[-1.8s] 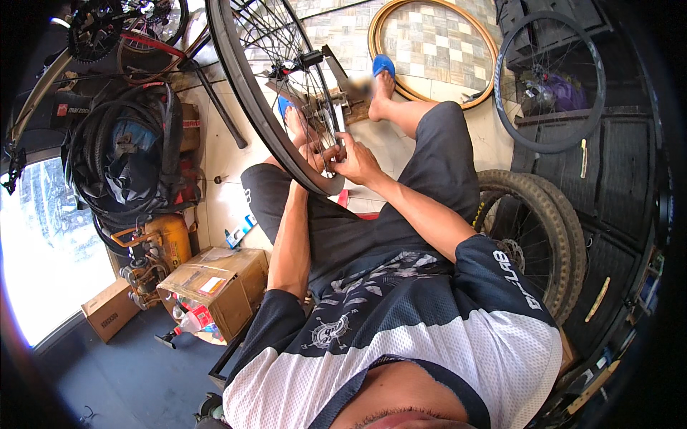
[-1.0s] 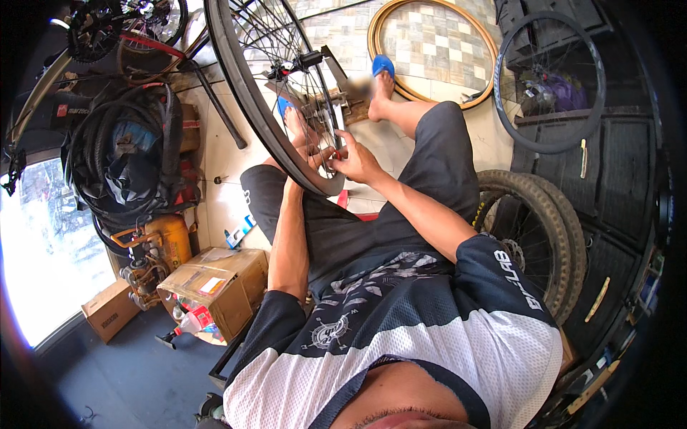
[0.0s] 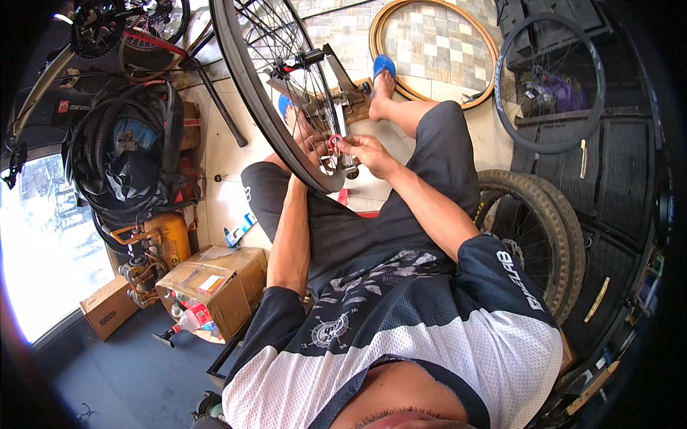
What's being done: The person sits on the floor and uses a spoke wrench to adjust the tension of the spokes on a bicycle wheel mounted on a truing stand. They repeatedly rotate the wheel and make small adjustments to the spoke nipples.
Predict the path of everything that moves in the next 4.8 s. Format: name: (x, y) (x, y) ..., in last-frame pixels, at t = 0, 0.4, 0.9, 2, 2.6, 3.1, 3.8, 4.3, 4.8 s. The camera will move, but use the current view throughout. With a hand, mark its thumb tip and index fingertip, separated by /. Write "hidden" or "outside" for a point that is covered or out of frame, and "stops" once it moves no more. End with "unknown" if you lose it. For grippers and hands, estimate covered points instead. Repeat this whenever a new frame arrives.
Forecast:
red spoke wrench: (336, 144) (331, 152) stops
right hand: (338, 145)/(334, 147) (333, 156)/(333, 155) (330, 162)/(333, 153) (330, 151)/(331, 144) (330, 153)/(330, 146) (330, 162)/(331, 151) (340, 156)/(337, 143) (329, 163)/(327, 137) (329, 159)/(330, 134)

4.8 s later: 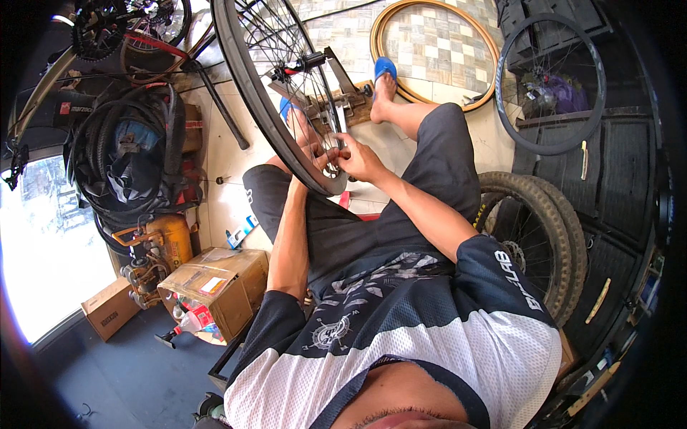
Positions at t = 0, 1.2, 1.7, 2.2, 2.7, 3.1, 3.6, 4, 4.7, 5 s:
red spoke wrench: (334, 156) (345, 133) (360, 122) (360, 123) (360, 125) (348, 139) (338, 152) stops
left hand: (334, 150)/(327, 145) (310, 137)/(310, 140) (337, 133)/(333, 133) (323, 126)/(327, 130) (319, 127)/(323, 125) (319, 133)/(319, 134) (329, 144)/(327, 143) (338, 147)/(331, 158) (340, 151)/(332, 150) (336, 152)/(326, 144)
right hand: (334, 160)/(335, 135) (346, 134)/(348, 134) (361, 123)/(363, 125) (361, 124)/(363, 126) (360, 125)/(361, 127) (348, 140)/(352, 140) (336, 157)/(341, 156) (336, 162)/(340, 151) (331, 163)/(337, 138) (331, 161)/(335, 137)

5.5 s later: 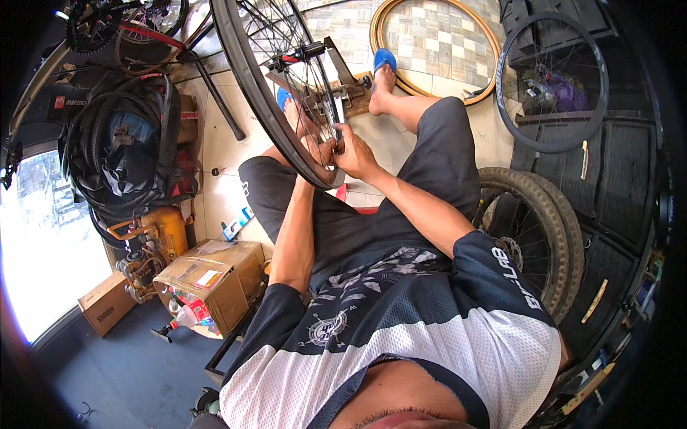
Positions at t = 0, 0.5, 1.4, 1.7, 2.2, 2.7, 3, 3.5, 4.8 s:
red spoke wrench: (333, 147) (334, 151) (329, 152) (346, 132) (332, 146) stops
left hand: (336, 144)/(327, 141) (331, 140)/(324, 143) (321, 132)/(326, 129) (324, 132)/(324, 132) (323, 135)/(324, 137) (323, 139)/(319, 137) (323, 137)/(324, 134) (325, 143)/(320, 145) (338, 142)/(334, 142)
right hand: (330, 153)/(336, 127) (331, 155)/(341, 137) (329, 152)/(324, 158) (342, 137)/(346, 139) (332, 156)/(338, 149) (331, 153)/(332, 139) (334, 146)/(337, 133) (328, 153)/(327, 135) (326, 161)/(332, 130)

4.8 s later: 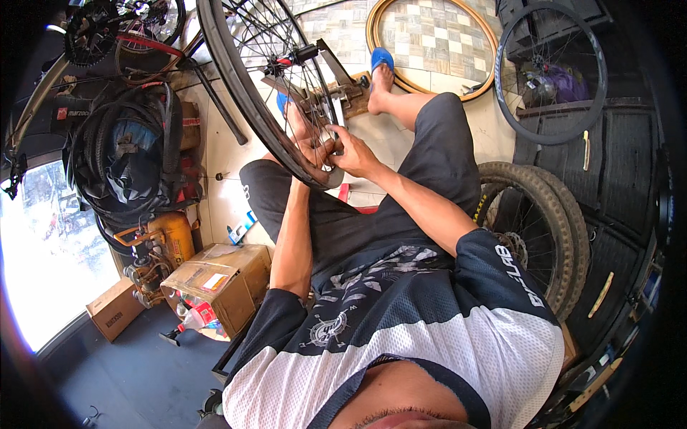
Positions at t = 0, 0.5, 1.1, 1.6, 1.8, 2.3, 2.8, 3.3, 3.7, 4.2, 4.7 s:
red spoke wrench: (328, 148) (317, 151) (329, 141) (327, 144) (327, 145) (327, 141) (328, 141) (330, 148) (326, 150) (336, 136) (325, 144)
left hand: (335, 139)/(332, 139) (312, 129)/(315, 132) (322, 134)/(321, 132) (325, 134)/(321, 136) (326, 134)/(320, 136) (329, 135)/(324, 135) (330, 139)/(323, 133) (331, 137)/(324, 132) (315, 131)/(314, 126) (319, 134)/(317, 133) (317, 135)/(316, 135)
right hand: (325, 159)/(330, 127) (323, 146)/(319, 147) (328, 147)/(330, 145) (325, 151)/(332, 137) (328, 151)/(329, 133) (330, 148)/(328, 125) (329, 150)/(330, 122) (326, 155)/(335, 145) (325, 148)/(322, 156) (333, 141)/(341, 141) (324, 151)/(328, 142)

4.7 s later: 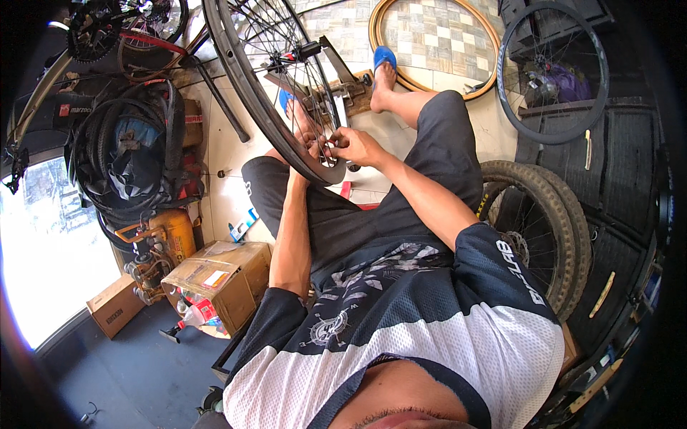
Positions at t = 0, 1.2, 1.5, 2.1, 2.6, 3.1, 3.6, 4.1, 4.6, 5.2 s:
left hand: (321, 136)/(320, 135) (335, 137)/(332, 132) (331, 144)/(325, 140) (337, 139)/(331, 132) (334, 134)/(325, 136) (315, 126)/(317, 132) (327, 135)/(323, 134) (331, 133)/(325, 135) (332, 135)/(327, 137) (335, 139)/(330, 138)
right hand: (328, 151)/(332, 142) (331, 151)/(331, 127) (330, 152)/(331, 124) (330, 152)/(332, 125) (336, 149)/(330, 134) (332, 144)/(330, 146) (336, 146)/(342, 144) (329, 154)/(334, 139) (331, 153)/(331, 129) (330, 156)/(329, 130)

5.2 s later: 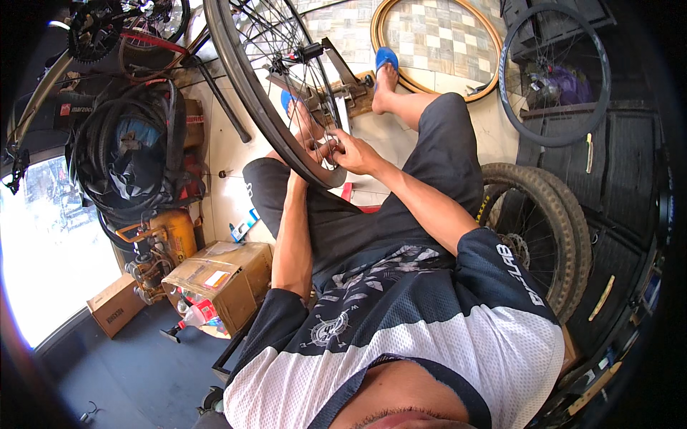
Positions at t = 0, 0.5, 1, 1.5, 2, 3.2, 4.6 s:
red spoke wrench: (331, 147) (327, 155) (341, 133) (328, 151) (328, 151) (330, 148) (337, 135)
left hand: (334, 142)/(328, 141) (315, 128)/(316, 136) (323, 138)/(323, 132) (321, 141)/(319, 140) (327, 145)/(323, 146) (334, 143)/(325, 140) (324, 137)/(324, 135)
right hand: (329, 160)/(328, 133) (327, 153)/(325, 143) (337, 136)/(337, 138) (329, 155)/(332, 150) (329, 156)/(327, 138) (330, 157)/(326, 129) (336, 140)/(338, 140)

